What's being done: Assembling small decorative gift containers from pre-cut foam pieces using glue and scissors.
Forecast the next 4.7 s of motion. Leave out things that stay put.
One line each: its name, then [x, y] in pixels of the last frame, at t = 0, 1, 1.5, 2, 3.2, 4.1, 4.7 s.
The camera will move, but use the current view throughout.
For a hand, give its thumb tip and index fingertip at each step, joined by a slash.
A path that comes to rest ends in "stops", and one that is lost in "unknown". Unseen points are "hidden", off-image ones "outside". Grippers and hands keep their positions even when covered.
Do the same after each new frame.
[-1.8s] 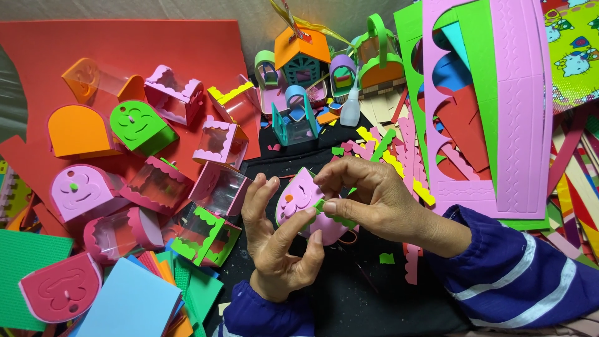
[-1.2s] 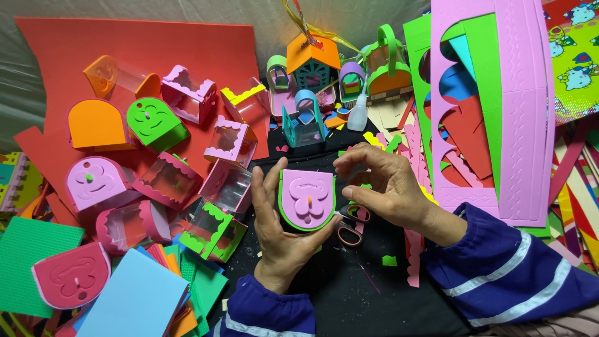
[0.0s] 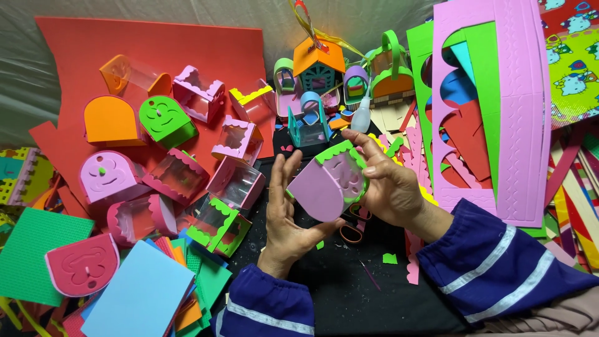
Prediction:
pink and green foam container with clear wall: [328, 183] [286, 182] [282, 189] [267, 190] [319, 215] [321, 188] [318, 188]
green scalloped foam strip: [392, 150] [366, 185] [387, 164] [412, 177] [327, 172] [326, 180] [319, 185]
left hand: [345, 224]/[279, 155] [260, 188]/[277, 194] [246, 185]/[278, 185] [225, 194]/[260, 189] [280, 186]/[319, 205] [299, 185]/[315, 178] [305, 189]/[315, 184]
right hand: [370, 172]/[349, 133] [378, 171]/[363, 168] [393, 163]/[392, 164] [306, 269]/[310, 265] [339, 165]/[319, 163] [330, 174]/[326, 172] [326, 177]/[324, 177]

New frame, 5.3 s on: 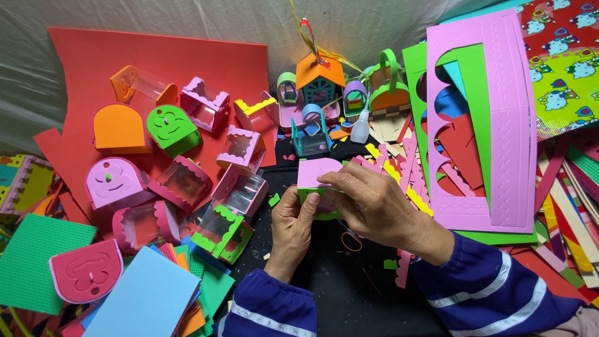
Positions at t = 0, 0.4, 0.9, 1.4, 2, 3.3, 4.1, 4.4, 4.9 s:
pink and green foam container with clear wall: [320, 188] [313, 185] [318, 191] [321, 210] [319, 240] [334, 252] [331, 215] [334, 217] [324, 211]
green scalloped foam strip: [332, 190] [342, 185] [336, 190] [344, 213] [341, 251] [363, 270] [366, 237] [361, 227] [351, 214]
left hand: [317, 194]/[322, 195] [301, 187]/[309, 190] [298, 200]/[304, 188] [289, 215]/[296, 193] [274, 240]/[298, 225] [302, 250]/[307, 246] [324, 209]/[328, 205] [330, 205]/[332, 202] [326, 197]/[323, 193]
right hand: [329, 188]/[316, 179] [338, 192]/[327, 164] [354, 189]/[350, 184] [358, 196]/[357, 196] [346, 216]/[338, 199] [364, 239]/[344, 218] [380, 153]/[376, 141] [395, 126]/[401, 113] [337, 200]/[344, 190]

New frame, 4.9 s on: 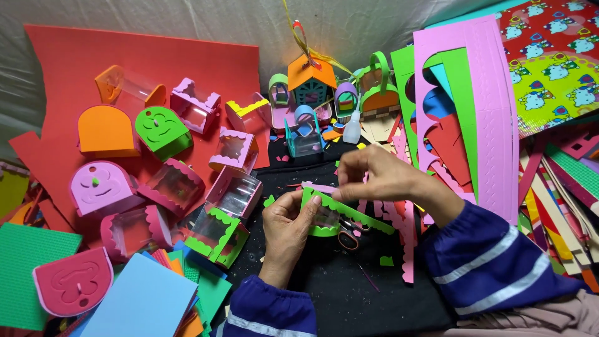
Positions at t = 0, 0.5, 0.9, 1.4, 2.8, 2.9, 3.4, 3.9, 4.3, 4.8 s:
pink and green foam container with clear wall: [321, 210] [311, 209] [297, 205] [303, 207] [295, 200] stops
green scalloped foam strip: [349, 212] [364, 166] [359, 198] [346, 207] stops
small white glue bottle: [352, 129] [352, 129] [352, 129] [352, 130] [372, 191] stops
left hand: [324, 196]/[320, 192] [303, 196]/[302, 190] [290, 193]/[290, 189] [300, 194]/[298, 190] [285, 189]/[286, 187] stops
right hand: [334, 199]/[340, 188] [365, 164]/[365, 163] [360, 200]/[358, 196] [360, 133]/[367, 125] [370, 194]/[360, 183] [369, 194]/[359, 184] [366, 198]/[355, 190] [367, 195]/[355, 188] [368, 194]/[358, 187] [369, 195]/[360, 188]

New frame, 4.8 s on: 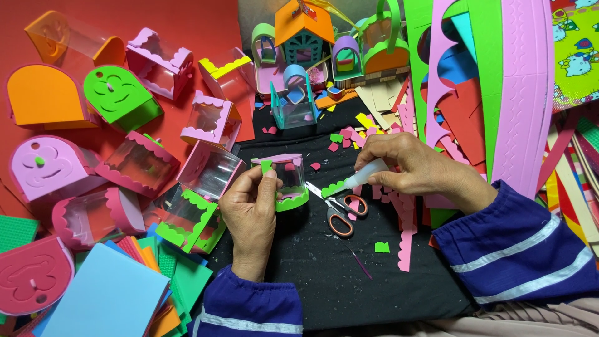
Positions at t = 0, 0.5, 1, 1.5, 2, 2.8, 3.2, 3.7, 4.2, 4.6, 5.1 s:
small white glue bottle: [369, 172] [368, 172] [370, 171] [371, 171] [374, 170] [379, 170] [382, 167] [382, 169] [395, 128] [403, 90] [351, 95]
right hand: [367, 177]/[358, 168] [367, 178]/[357, 169] [368, 176]/[358, 168] [368, 178]/[358, 169] [371, 176]/[360, 168] [372, 179]/[362, 170] [377, 174]/[366, 166] [378, 176]/[366, 167] [384, 133]/[369, 112] [387, 106]/[388, 82] [338, 105]/[342, 90]

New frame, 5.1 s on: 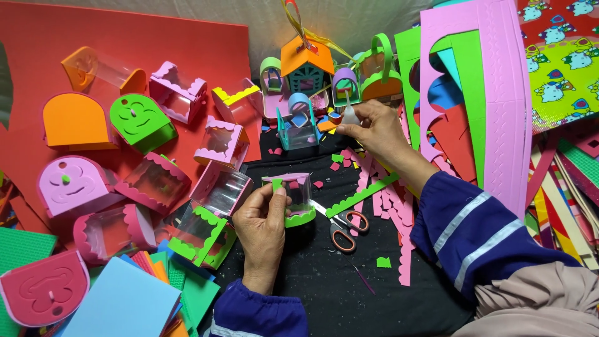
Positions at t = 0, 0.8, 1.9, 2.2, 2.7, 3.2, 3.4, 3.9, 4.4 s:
pink and green foam container with clear wall: [291, 199] [293, 201] [292, 193] [291, 189] [295, 184] [301, 189] [304, 191] [305, 192] [304, 198]
green scalloped foam strip: [365, 194] [365, 194] [364, 172] [344, 172] [344, 173] [337, 178] stops
left hand: [283, 189]/[284, 184] [284, 190]/[286, 186] [275, 193]/[283, 183] [277, 193]/[283, 179] [280, 193]/[289, 182] [284, 193]/[294, 185] [286, 194]/[295, 187] [288, 196]/[297, 188] [302, 199]/[301, 185]
right hand: [338, 128]/[341, 115] [381, 141]/[380, 129] [396, 164]/[383, 162] [362, 174]/[356, 173] [365, 164]/[362, 161] [360, 167]/[348, 170] [361, 168]/[348, 170] [359, 169]/[347, 171] [352, 177]/[342, 177]

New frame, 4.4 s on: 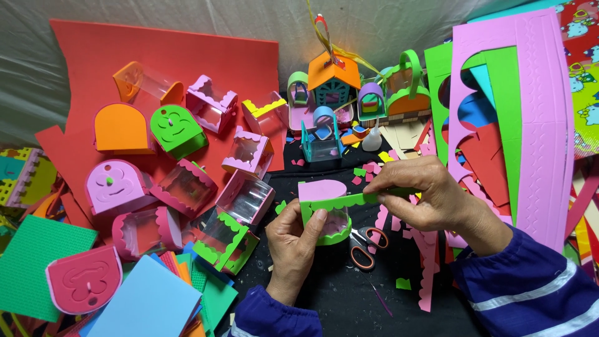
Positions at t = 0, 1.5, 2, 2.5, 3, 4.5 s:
pink and green foam container with clear wall: [325, 212] [326, 223] [328, 229] [333, 230] [332, 237] [324, 238]
green scalloped foam strip: [360, 198] [355, 221] [355, 224] [355, 227] [346, 225] [352, 235]
left hand: [322, 212]/[322, 199] [310, 233]/[315, 217] [305, 235]/[310, 213] [303, 234]/[311, 212] [304, 218]/[318, 212] [291, 234]/[305, 218]
right hand: [374, 194]/[364, 194] [361, 223]/[366, 213] [361, 227]/[364, 210] [360, 230]/[354, 215] [351, 231]/[350, 220] [356, 258]/[339, 208]

